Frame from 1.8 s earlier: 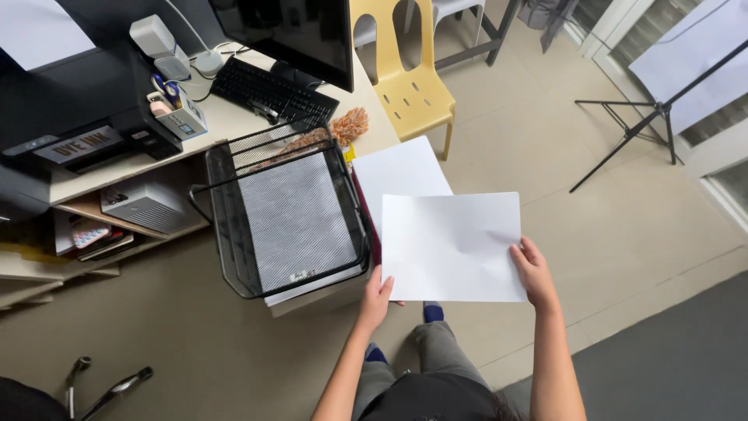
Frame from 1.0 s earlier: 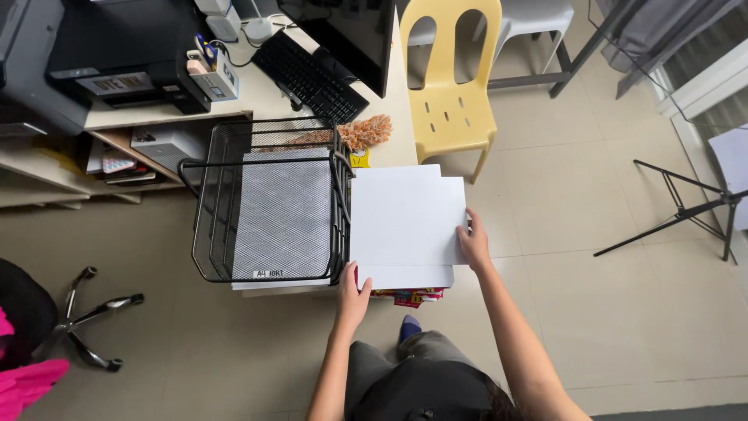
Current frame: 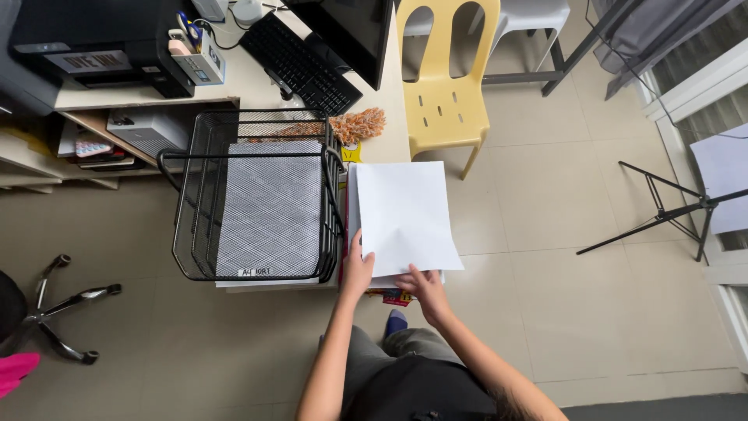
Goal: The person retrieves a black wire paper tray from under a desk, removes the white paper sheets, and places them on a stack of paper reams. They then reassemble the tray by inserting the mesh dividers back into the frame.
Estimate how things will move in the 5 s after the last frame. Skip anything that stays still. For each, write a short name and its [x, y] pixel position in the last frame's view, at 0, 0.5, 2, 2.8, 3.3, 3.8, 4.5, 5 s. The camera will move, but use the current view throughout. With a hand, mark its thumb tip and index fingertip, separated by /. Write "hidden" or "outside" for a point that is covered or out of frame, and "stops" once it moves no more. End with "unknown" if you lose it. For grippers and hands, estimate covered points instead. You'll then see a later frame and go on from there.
white paper sheets: [406, 218] [389, 222] [398, 226] stops
white paper sheets: [271, 215] [271, 215] [271, 215] [270, 223] [269, 258] [277, 291] [306, 361] [388, 364]
left hand: [371, 253]/[360, 228] [356, 255]/[339, 233] [237, 285]/[241, 285] [230, 287]/[232, 273] [235, 323]/[241, 316] [239, 306]/[244, 300] [267, 380]/[265, 363] [345, 382]/[341, 364]
right hand: [414, 267]/[420, 258] [435, 267]/[440, 254] [318, 275]/[313, 277] [329, 283]/[337, 276] [315, 279]/[316, 288] [314, 317]/[317, 312] [357, 363]/[357, 338] [440, 378]/[438, 346]

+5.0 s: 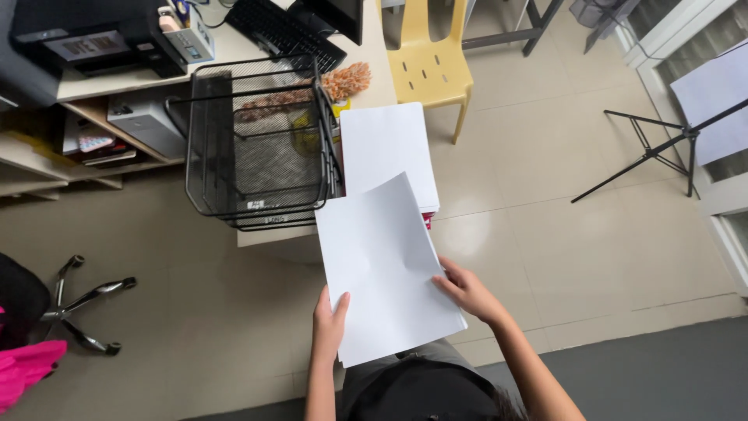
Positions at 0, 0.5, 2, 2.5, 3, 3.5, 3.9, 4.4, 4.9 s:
white paper sheets: [386, 269] [397, 199] [386, 163] stops
black mesh tray labeled A4: [257, 146] [257, 146] [257, 146] [257, 146] [257, 146] [254, 163] [256, 166] [256, 171] [261, 171]
left hand: [348, 293]/[343, 282] [362, 215]/[357, 205] [358, 246]/[353, 231] [278, 260]/[280, 251] [191, 215]/[180, 202] [204, 200]/[185, 174] [209, 207]/[186, 173] [209, 211]/[186, 170] [211, 200]/[192, 170]
right hand: [435, 279]/[432, 255] [445, 215]/[444, 194] [419, 234]/[430, 206] [365, 257]/[363, 242] [320, 184]/[332, 166] [320, 181]/[328, 157] [321, 187]/[325, 157] [320, 194]/[325, 154] [319, 180]/[326, 154]

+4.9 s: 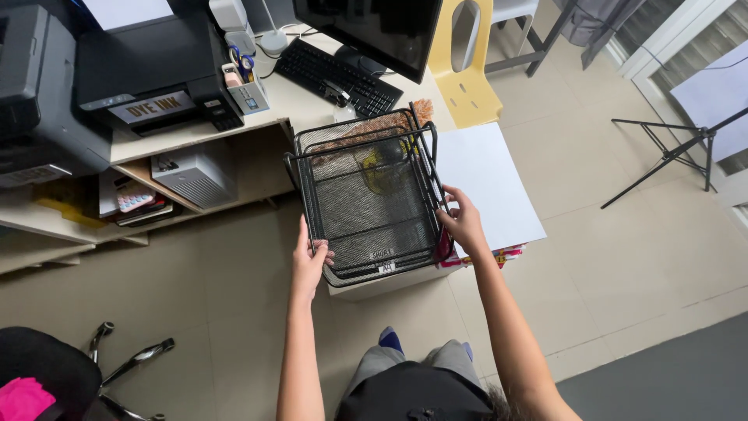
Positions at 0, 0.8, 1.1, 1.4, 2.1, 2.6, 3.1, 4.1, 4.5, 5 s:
black mesh tray labeled A4: [372, 210] [374, 216] [375, 217] [375, 218] [376, 220] [378, 221] [376, 222] [375, 243] [414, 293] [497, 247]
black wire tray frame: [365, 178] [365, 178] [365, 178] [365, 178] [365, 178] [365, 178] [365, 178] [358, 177] [364, 172] [384, 175]
left hand: [325, 245]/[302, 216] [321, 237]/[305, 223] [323, 241]/[308, 223] [324, 245]/[306, 223] [325, 247]/[305, 222] [310, 222]/[303, 209] [305, 201]/[317, 200] [440, 150]/[430, 119] [447, 153]/[436, 108] [455, 240]/[436, 217]
right hand: [439, 213]/[443, 187] [437, 209]/[443, 190] [440, 209]/[443, 191] [440, 213]/[443, 192] [439, 216]/[446, 187] [439, 224]/[448, 185] [439, 223]/[448, 185] [443, 240]/[433, 243] [480, 297]/[468, 296] [570, 274]/[551, 268]

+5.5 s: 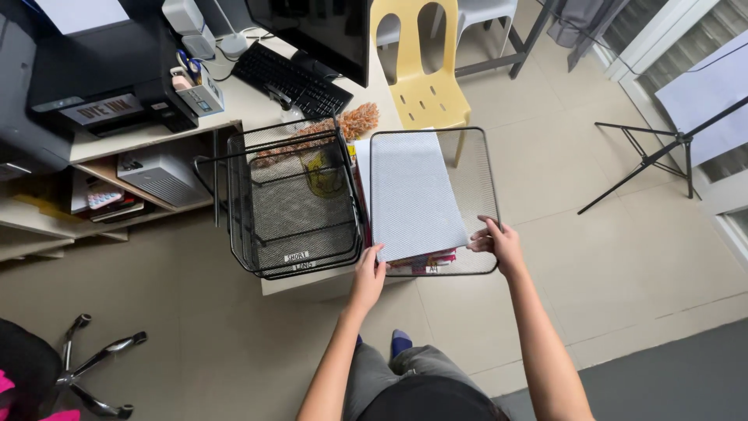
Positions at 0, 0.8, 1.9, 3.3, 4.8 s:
black mesh tray labeled A4: [432, 201] [418, 197] stops
black mesh tray labeled SHORT: [293, 201] [293, 201] [299, 203] [303, 206] [305, 212]
left hand: [382, 260]/[381, 243] [360, 270]/[359, 258] [250, 243]/[238, 227] [254, 237]/[247, 223] [254, 243]/[252, 231]
right hand: [489, 219]/[479, 216] [438, 218]/[443, 201] [354, 218]/[360, 199] [356, 214]/[363, 191] [353, 216]/[362, 193]

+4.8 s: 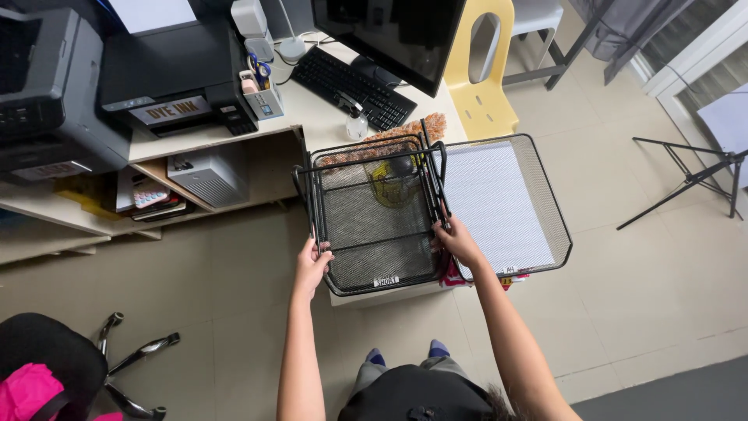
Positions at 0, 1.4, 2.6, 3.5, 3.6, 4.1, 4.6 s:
black mesh tray labeled SHORT: [376, 220] [376, 227] [377, 231] [377, 243] [378, 245] [382, 254] [385, 276]
left hand: [330, 252]/[327, 240] [332, 256]/[314, 225] [329, 248]/[326, 240] [328, 255]/[325, 246] [329, 258]/[320, 240] [334, 253]/[326, 239] [332, 277]/[315, 244]
right hand: [433, 226]/[439, 202] [436, 231]/[440, 201] [434, 225]/[436, 207] [434, 232]/[437, 210] [435, 236]/[437, 213] [433, 231]/[439, 209] [440, 251]/[444, 217]

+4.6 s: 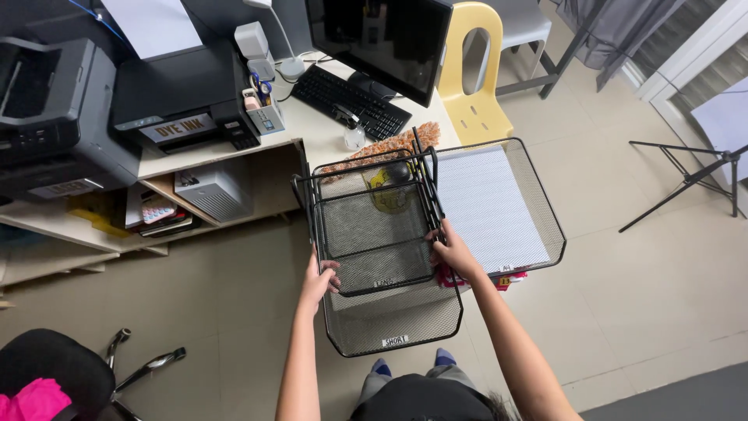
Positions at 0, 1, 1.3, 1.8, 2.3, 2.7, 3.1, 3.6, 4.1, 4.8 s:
black mesh tray labeled SHORT: [383, 270] [428, 318] [494, 318] [516, 244] [494, 202] [495, 204] [501, 195] stops
left hand: [331, 272]/[314, 241] [370, 316]/[370, 292] [429, 298]/[431, 278] [467, 226]/[460, 212] [481, 237]/[471, 210] [477, 245]/[473, 225] [464, 239]/[465, 230] [363, 262]/[364, 254] [337, 252]/[318, 236] [332, 258]/[320, 240]
right hand: [435, 244]/[439, 211] [490, 307]/[489, 284] [563, 326]/[563, 302] [581, 247]/[579, 248] [553, 197]/[553, 196] [551, 204]/[563, 182] [516, 223]/[511, 209] [441, 265]/[451, 236] [430, 249]/[444, 226] [429, 239]/[436, 221]

